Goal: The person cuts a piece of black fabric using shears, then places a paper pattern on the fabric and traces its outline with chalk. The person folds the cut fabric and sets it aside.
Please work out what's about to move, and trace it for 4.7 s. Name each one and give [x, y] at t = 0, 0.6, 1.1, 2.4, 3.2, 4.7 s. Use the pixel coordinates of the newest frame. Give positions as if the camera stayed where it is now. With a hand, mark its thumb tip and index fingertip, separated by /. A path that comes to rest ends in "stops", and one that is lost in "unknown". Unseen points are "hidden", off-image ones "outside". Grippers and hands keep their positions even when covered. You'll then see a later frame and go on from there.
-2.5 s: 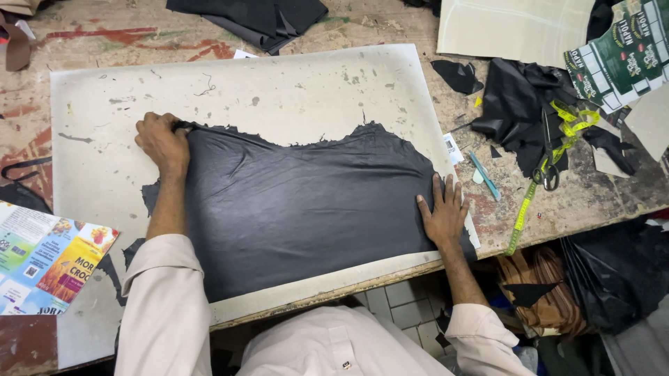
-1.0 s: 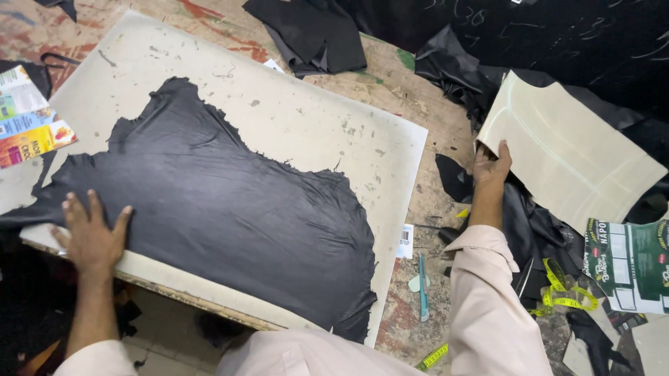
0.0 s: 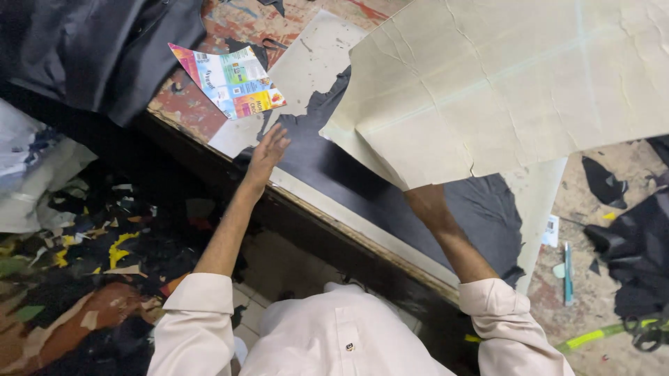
pink printed paper pattern with beige back: [497, 89] [343, 237] [273, 297] [335, 198] [336, 197] [338, 192]
left hand: [283, 141]/[280, 125] [306, 173]/[308, 130] [227, 245]/[237, 242] [359, 204]/[364, 170] [371, 199]/[369, 162] [370, 203]/[369, 163]
right hand: [408, 180]/[402, 163] [385, 226]/[385, 206] [354, 267]/[366, 249] [333, 265]/[362, 258] [333, 267]/[362, 260] [330, 261]/[358, 251]

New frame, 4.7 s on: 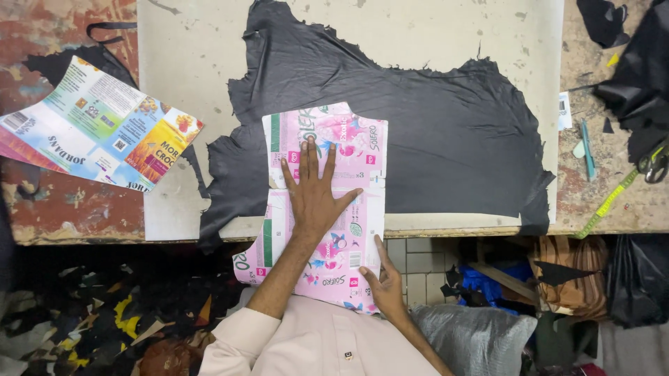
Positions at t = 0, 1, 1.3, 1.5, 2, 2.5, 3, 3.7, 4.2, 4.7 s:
pink printed paper pattern with beige back: [322, 207] [326, 201] [330, 213] [330, 204] [332, 216] [315, 196] [302, 193] [308, 186] stops
pale green tailor's chalk: [579, 149] [579, 149] [578, 147] [577, 146] [575, 142] [410, 194] hidden hidden hidden hidden
left hand: [361, 191]/[330, 146] [366, 200]/[345, 156] [364, 196]/[354, 162] [359, 190]/[358, 163] [368, 189]/[353, 165] [359, 182]/[332, 156] [350, 171]/[321, 150] [351, 172]/[335, 163] [379, 180]/[336, 152] [379, 180]/[344, 153]
right hand: [360, 269]/[376, 237] [582, 195]/[577, 174] [594, 168]/[580, 149] [600, 162]/[592, 147] [577, 133]/[573, 130] [402, 180]/[388, 168] [272, 121]/[260, 112] [318, 143]/[301, 143] [284, 120]/[262, 115] [283, 119]/[258, 120]

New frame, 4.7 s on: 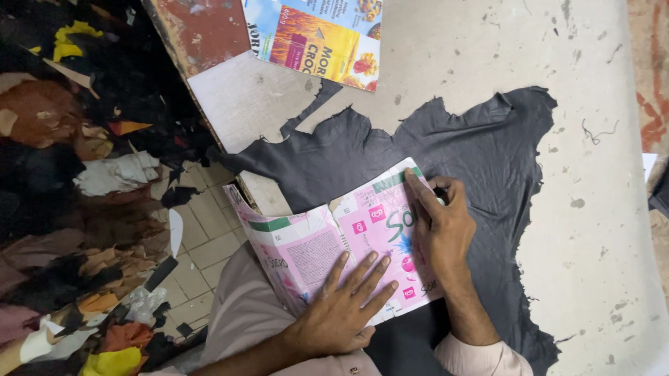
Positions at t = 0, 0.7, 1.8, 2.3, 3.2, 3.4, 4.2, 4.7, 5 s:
pink printed paper pattern with beige back: [347, 251] [340, 246] [335, 244] [333, 245] [342, 233] [339, 236] [340, 240] [332, 244] [331, 248]
pale green tailor's chalk: hidden hidden [405, 202] hidden hidden [414, 146] [489, 268] [482, 255] [465, 259]
left hand: [373, 333]/[394, 284] [362, 336]/[381, 279] [379, 296]/[387, 238] [384, 295]/[380, 231] [386, 290]/[392, 221] [386, 288]/[391, 220] [386, 288]/[399, 228] [381, 286]/[403, 237] [380, 290]/[403, 240]
right hand: [417, 200]/[410, 174] [412, 197]/[408, 170] [382, 209]/[394, 163] [325, 214]/[292, 195] [431, 157]/[410, 143] [418, 157]/[415, 125] [478, 257]/[495, 238] [473, 242]/[496, 232] [463, 249]/[475, 239]

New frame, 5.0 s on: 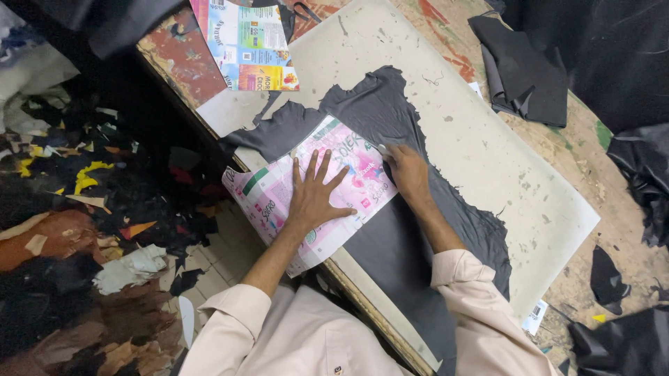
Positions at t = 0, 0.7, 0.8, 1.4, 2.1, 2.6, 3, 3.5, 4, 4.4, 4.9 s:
pink printed paper pattern with beige back: [308, 194] [312, 194] [311, 193] [302, 194] [300, 198] [293, 196] [297, 197] [299, 194] [287, 193] stops
pale green tailor's chalk: [383, 149] [341, 116] [362, 133] [386, 159] [402, 207] [384, 200] [289, 302] [365, 286] stops
left hand: [355, 213]/[348, 165] [356, 213]/[348, 165] [355, 213]/[347, 164] [344, 220]/[347, 174] [337, 228]/[345, 182] [332, 222]/[342, 185] [335, 225]/[346, 188] [332, 214]/[344, 186] [279, 223]/[257, 163] [280, 224]/[246, 156] [277, 219]/[250, 155]
right hand: [385, 156]/[386, 144] [352, 125]/[351, 118] [370, 141]/[371, 134] [378, 163]/[389, 148] [396, 215]/[400, 198] [375, 198]/[390, 194] [287, 294]/[307, 288] [355, 237]/[389, 224] [317, 200]/[351, 186] [257, 142]/[277, 111] [274, 176]/[304, 148]

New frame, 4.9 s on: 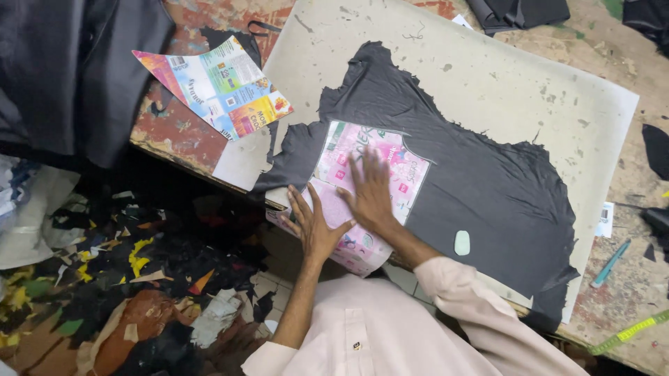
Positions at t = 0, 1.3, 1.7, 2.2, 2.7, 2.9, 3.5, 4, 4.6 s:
pink printed paper pattern with beige back: [353, 196] [351, 196] [350, 201] [345, 214] [310, 270] [241, 313] outside [426, 352] outside
pale green tailor's chalk: [462, 242] [462, 242] [462, 242] [462, 242] [462, 242] [457, 241] [450, 286] [493, 367] outside
left hand: [355, 226]/[306, 186] [356, 226]/[313, 184] [354, 226]/[313, 189] [368, 240]/[332, 199] [249, 284]/[242, 261] [112, 365]/[100, 346] outside [384, 306]/[389, 297] outside
right hand: [336, 192]/[349, 155] [360, 196]/[374, 163] [386, 268]/[390, 244] [362, 286]/[365, 271] [384, 285]/[386, 254] [438, 253]/[444, 230] [450, 292]/[446, 281] [490, 375]/[483, 368] outside

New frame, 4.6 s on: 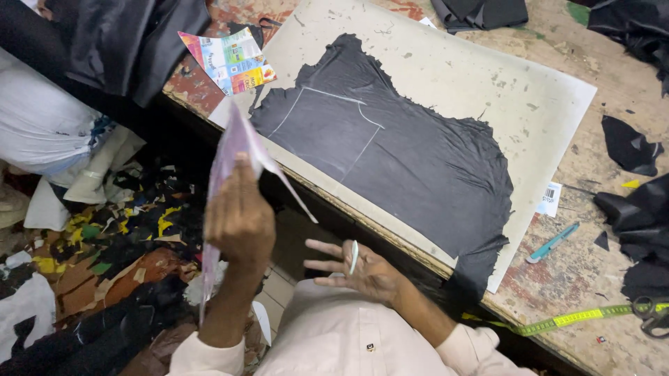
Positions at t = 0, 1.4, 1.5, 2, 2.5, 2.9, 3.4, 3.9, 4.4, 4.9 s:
pink printed paper pattern with beige back: [232, 178] [322, 146] [321, 146] [326, 135] [320, 136] [320, 136] [320, 135] stops
pale green tailor's chalk: [353, 257] [362, 166] [362, 167] [362, 164] [362, 159] [362, 159] [364, 159] [366, 160] [368, 162] [385, 164]
left hand: [235, 178]/[235, 150] [268, 153]/[255, 146] [272, 159]/[257, 148] [293, 127]/[280, 115] [292, 120]/[288, 111] [316, 125]/[320, 111] [339, 137]/[333, 107] [343, 136]/[340, 105] [345, 141]/[348, 105] [346, 147]/[352, 108]
right hand: [356, 264]/[348, 266] [352, 158]/[352, 159] [353, 157]/[353, 159] [354, 153]/[354, 154] [354, 150]/[354, 152] [354, 149]/[355, 150] [356, 148]/[357, 149] [357, 148]/[357, 151] [360, 150]/[358, 152] [379, 150]/[383, 149]

